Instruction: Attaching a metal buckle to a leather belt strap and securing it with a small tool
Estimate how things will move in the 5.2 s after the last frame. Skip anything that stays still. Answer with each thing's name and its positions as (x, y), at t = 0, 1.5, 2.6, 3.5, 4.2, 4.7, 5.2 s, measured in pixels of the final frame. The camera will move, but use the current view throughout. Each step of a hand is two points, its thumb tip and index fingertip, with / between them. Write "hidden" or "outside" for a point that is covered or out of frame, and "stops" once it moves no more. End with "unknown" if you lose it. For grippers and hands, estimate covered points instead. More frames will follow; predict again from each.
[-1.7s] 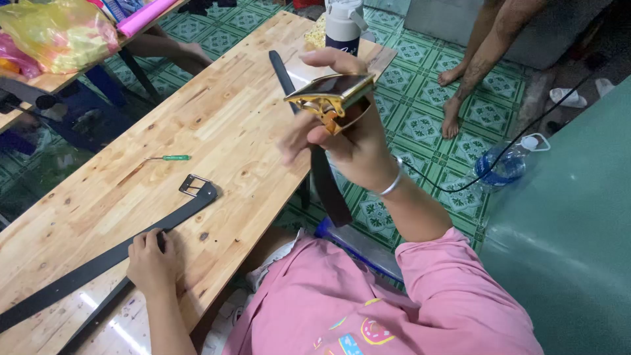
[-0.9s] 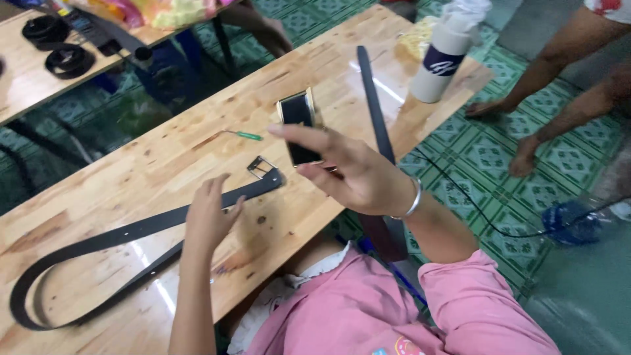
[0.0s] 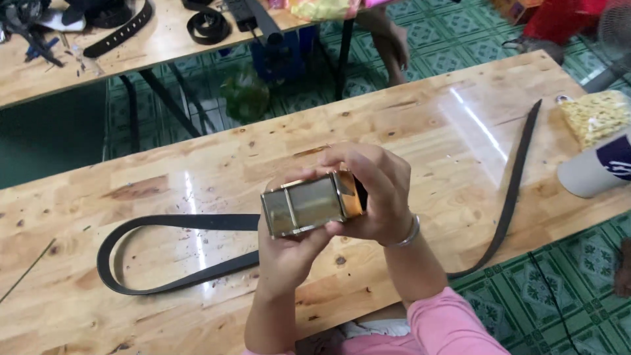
black belt with gold plate buckle: (355, 195) (409, 254) (448, 264) (335, 229) (341, 248) (347, 235) (352, 233)
left hand: (333, 226)/(308, 176) (205, 187)/(228, 149) (294, 197)/(283, 141) (289, 184)/(316, 147) (308, 215)/(319, 162) (304, 237)/(311, 172) (300, 205)/(289, 157)
right hand: (331, 229)/(350, 157) (357, 198)/(360, 193) (365, 186)/(362, 169) (333, 233)/(313, 205) (302, 249)/(317, 222) (301, 250)/(305, 208) (341, 215)/(334, 203)

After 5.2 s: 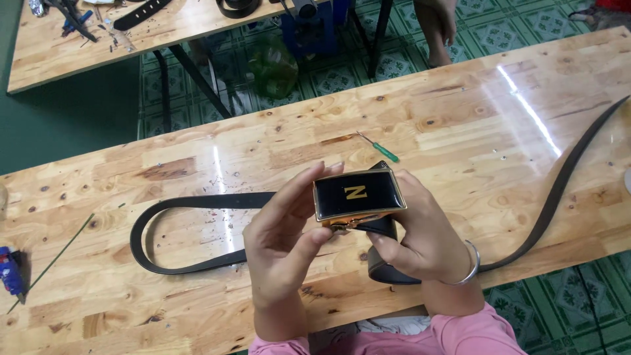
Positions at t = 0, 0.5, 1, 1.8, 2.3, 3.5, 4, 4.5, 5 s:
black belt with gold plate buckle: (386, 273) (409, 256) (442, 202) (461, 182) (482, 173) stops
black belt with silver pin buckle: (207, 201) (207, 201) (207, 201) (207, 201) (207, 201) (220, 200) (210, 202) (200, 202) (238, 198)
small green-handled screwdriver: (379, 148) (379, 148) (379, 148) (379, 148) (379, 148) (387, 139) (366, 166) stops
left hand: (327, 228)/(317, 167) (361, 214)/(347, 169) (359, 238)/(350, 176) (344, 245)/(333, 183) (357, 230)/(350, 184) (367, 188)/(355, 165) (342, 246)/(320, 207) (269, 223)/(267, 208) (236, 191)/(202, 177)
right hand: (370, 231)/(363, 215) (388, 208)/(411, 155) (517, 111)/(534, 107) (533, 121)/(535, 128) (416, 132)/(417, 119) (390, 146)/(389, 141) (355, 179)/(359, 161) (360, 172)/(363, 165) (362, 171)/(364, 165)

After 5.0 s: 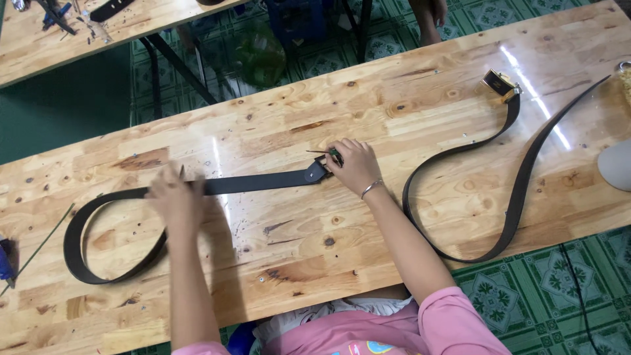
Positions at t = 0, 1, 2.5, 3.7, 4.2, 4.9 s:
black belt with silver pin buckle: (209, 186) (163, 185) (171, 194) (168, 194) (168, 193) (172, 189)
small green-handled screwdriver: (329, 152) (332, 133) (335, 138) (335, 132) (333, 138) (326, 138)
left hand: (204, 180)/(167, 166) (325, 186)/(309, 157) (330, 188)/(316, 164) stops
right hand: (326, 158)/(328, 152) (348, 143)/(341, 137) (349, 143)/(339, 137) (347, 139)/(350, 127) (343, 140)/(340, 136) (340, 142)/(336, 140)

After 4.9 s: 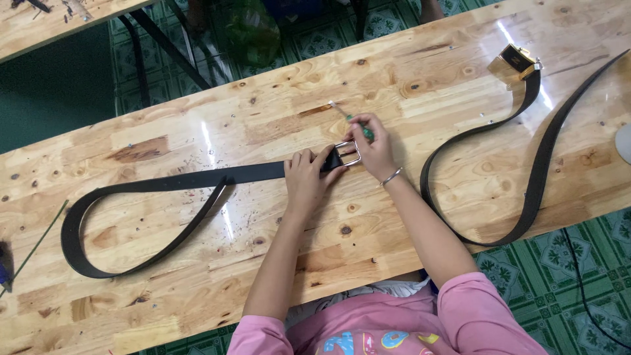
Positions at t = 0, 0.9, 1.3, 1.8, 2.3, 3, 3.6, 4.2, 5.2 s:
small green-handled screwdriver: (353, 120) (365, 107) (347, 128) (359, 123) (356, 126) (361, 128) (365, 126) (372, 118) (372, 114)
right hand: (356, 124)/(351, 122) (366, 119)/(354, 121) (342, 150)/(346, 147) (348, 158)/(351, 148) (347, 162)/(351, 146) (353, 154)/(356, 150) (355, 153)/(358, 151) (357, 145)/(362, 146) (344, 128)/(352, 140)

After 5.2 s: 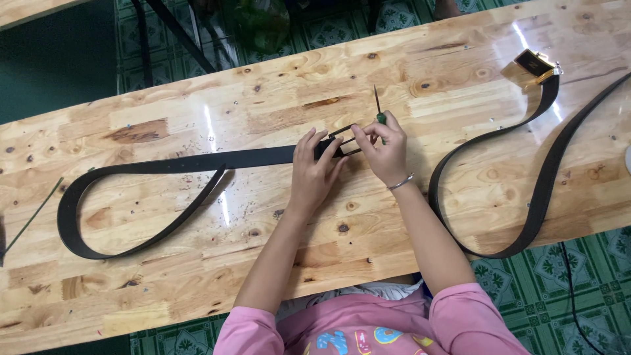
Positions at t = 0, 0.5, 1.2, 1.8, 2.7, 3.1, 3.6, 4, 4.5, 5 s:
small green-handled screwdriver: (380, 114) (359, 132) (357, 131) (360, 122) (361, 122) (361, 122) (363, 124) (379, 113) (365, 122) (358, 133)
left hand: (348, 157)/(342, 139) (337, 159)/(337, 149) (335, 158)/(339, 151) (340, 153)/(340, 149) (339, 152)/(338, 146) (339, 153)/(339, 145) (339, 152)/(338, 144) (338, 153)/(338, 148) stops
right hand: (350, 127)/(357, 140) (333, 149)/(344, 155) (332, 148)/(345, 155) (341, 139)/(345, 148) (335, 139)/(339, 148) (334, 140)/(339, 149) (340, 136)/(343, 146) (366, 121)/(353, 121) (345, 149)/(346, 141) (346, 158)/(352, 159)

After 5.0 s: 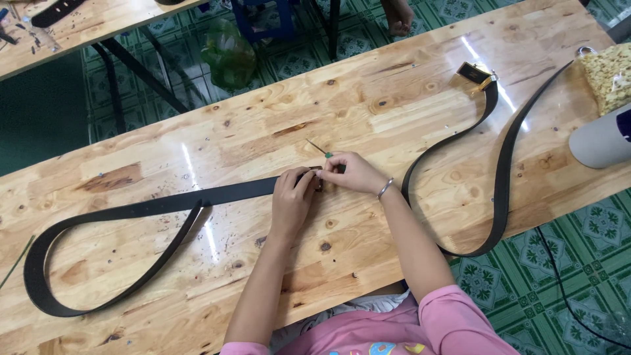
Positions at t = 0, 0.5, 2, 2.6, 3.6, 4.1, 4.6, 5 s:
right hand: (319, 179)/(325, 179) (319, 164)/(324, 176) (319, 159)/(322, 168) (318, 159)/(322, 167) (312, 165)/(314, 167) (311, 172)/(317, 172) stops

